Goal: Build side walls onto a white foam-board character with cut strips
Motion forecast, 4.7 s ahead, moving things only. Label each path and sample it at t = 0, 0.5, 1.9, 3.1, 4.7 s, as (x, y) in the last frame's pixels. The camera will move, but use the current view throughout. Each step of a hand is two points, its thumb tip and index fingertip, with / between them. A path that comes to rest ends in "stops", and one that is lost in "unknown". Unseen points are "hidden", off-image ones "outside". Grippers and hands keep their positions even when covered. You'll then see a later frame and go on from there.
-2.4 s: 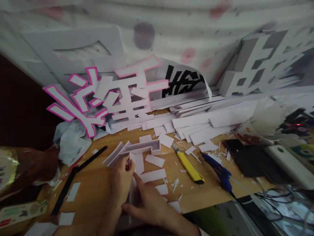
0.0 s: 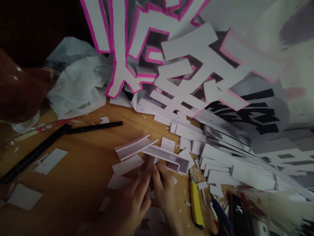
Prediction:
white foam-board strip: (150, 169) (150, 169) (146, 178) (142, 199) (160, 204)
left hand: (142, 188)/(152, 169) (144, 190)/(155, 169) (133, 209)/(146, 186) (125, 223)/(141, 213) (145, 231)/(151, 231)
right hand: (153, 165)/(152, 179) (152, 166)/(154, 180) (152, 165)/(154, 178) (156, 175)/(158, 186) (162, 209)/(154, 187)

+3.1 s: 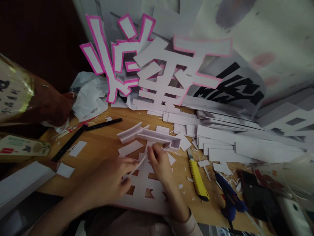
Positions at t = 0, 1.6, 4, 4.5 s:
white foam-board strip: (139, 164) (152, 165) (184, 179) (182, 176)
left hand: (126, 177)/(139, 174) (142, 184)/(149, 189) unknown
right hand: (149, 148)/(152, 156) (150, 164)/(145, 152) (207, 193)/(177, 170) unknown

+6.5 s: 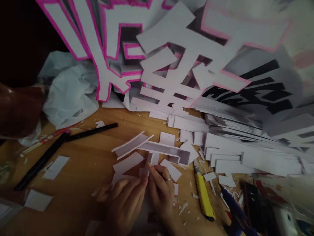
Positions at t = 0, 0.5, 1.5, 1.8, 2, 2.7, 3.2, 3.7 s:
left hand: (142, 187)/(148, 181) (143, 187)/(147, 177) (143, 181)/(150, 177) (144, 180)/(150, 179) (145, 181)/(150, 181) (144, 184)/(152, 181) (142, 184)/(150, 175) (136, 182)/(147, 175)

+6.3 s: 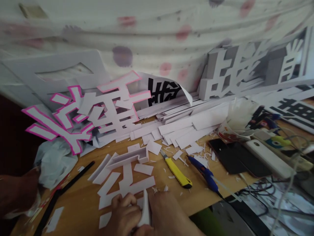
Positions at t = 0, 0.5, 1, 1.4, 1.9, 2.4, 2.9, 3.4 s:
white foam-board strip: (145, 211) (144, 223) (138, 211) (117, 180) (119, 174) (118, 171) (118, 171) (119, 174)
left hand: (140, 217)/(135, 231) (141, 234)/outside unknown
right hand: (145, 223)/(146, 206) outside/(146, 227) (126, 231)/(138, 209) (125, 185)/(125, 167) (124, 177)/(118, 166) (125, 176)/(117, 164) (123, 177)/(118, 164) (121, 174)/(116, 164)

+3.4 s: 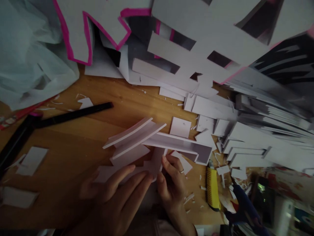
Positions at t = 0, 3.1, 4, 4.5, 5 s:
white foam-board strip: (156, 165) (148, 168) (155, 180) (156, 173) (152, 167)
yellow utility knife: (212, 187) (212, 187) (209, 174) (193, 190) (170, 212)
left hand: (140, 194)/(152, 183) (124, 178)/(129, 177) (135, 189)/(139, 186) (132, 181)/(135, 177) (127, 183)/(136, 179)
right hand: (161, 172)/(163, 156) (162, 169)/(159, 157) (213, 186)/(216, 172) unknown

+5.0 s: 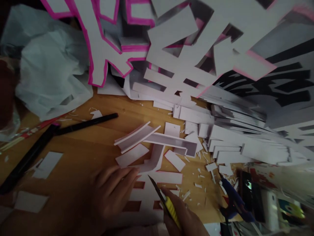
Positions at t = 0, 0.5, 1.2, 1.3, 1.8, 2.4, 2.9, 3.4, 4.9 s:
white foam-board strip: (151, 164) (150, 167) (182, 208) (189, 211) (219, 206) (206, 182) (203, 184) (218, 176) (235, 192)
yellow utility knife: (170, 206) (158, 197) outside outside (217, 231) (193, 191) (192, 188) hidden outside
short curved foam-board piece: hidden hidden hidden hidden hidden hidden (214, 174) hidden (184, 205)
left hand: (131, 180)/(139, 175) (134, 178)/(138, 175) (161, 216)/(171, 219) (169, 220)/(180, 222) (209, 213)/(215, 213) (199, 184)/(204, 184) (199, 185)/(205, 185) (216, 185)/(220, 177) (168, 230)/(163, 221)
right hand: (163, 214)/(159, 186) (156, 206)/(155, 182) outside/(181, 224) outside/(186, 225) outside/(206, 215) (195, 207)/(188, 197) (194, 202)/(188, 191) (194, 206)/(187, 193) outside/(174, 229)

